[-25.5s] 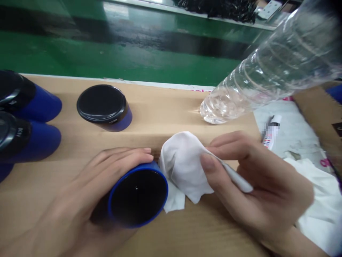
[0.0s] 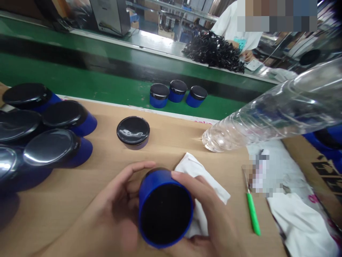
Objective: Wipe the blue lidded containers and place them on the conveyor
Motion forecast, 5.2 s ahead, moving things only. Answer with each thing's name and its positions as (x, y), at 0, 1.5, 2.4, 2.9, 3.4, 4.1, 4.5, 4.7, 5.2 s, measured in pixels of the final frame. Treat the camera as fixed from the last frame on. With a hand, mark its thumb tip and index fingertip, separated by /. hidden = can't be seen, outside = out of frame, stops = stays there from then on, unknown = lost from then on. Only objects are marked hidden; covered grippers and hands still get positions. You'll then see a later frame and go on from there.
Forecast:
blue container with black lid: (166, 207) (145, 240) (80, 96) (53, 36) stops
blue container with black lid: (159, 95) (159, 95) (159, 95) (138, 90) (98, 110) stops
blue container with black lid: (177, 91) (177, 91) (177, 91) (162, 79) (135, 107) stops
blue container with black lid: (197, 96) (197, 96) (197, 96) (197, 96) (197, 96) (191, 163) (157, 209) (148, 221) (161, 216)
left hand: (137, 211)/(149, 166) (129, 227)/(126, 224) unknown
right hand: (154, 220)/(174, 172) outside/(195, 162) unknown

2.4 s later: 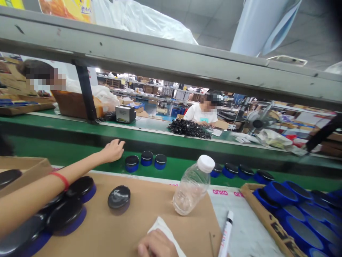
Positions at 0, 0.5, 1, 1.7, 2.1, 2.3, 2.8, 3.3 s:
blue container with black lid: (103, 182) (101, 156) stops
blue container with black lid: (132, 163) (131, 167) (105, 182) stops
blue container with black lid: (147, 158) (145, 161) (126, 180) stops
blue container with black lid: (160, 161) (160, 161) (160, 161) (139, 215) (119, 244) (113, 253) (120, 256) (121, 252)

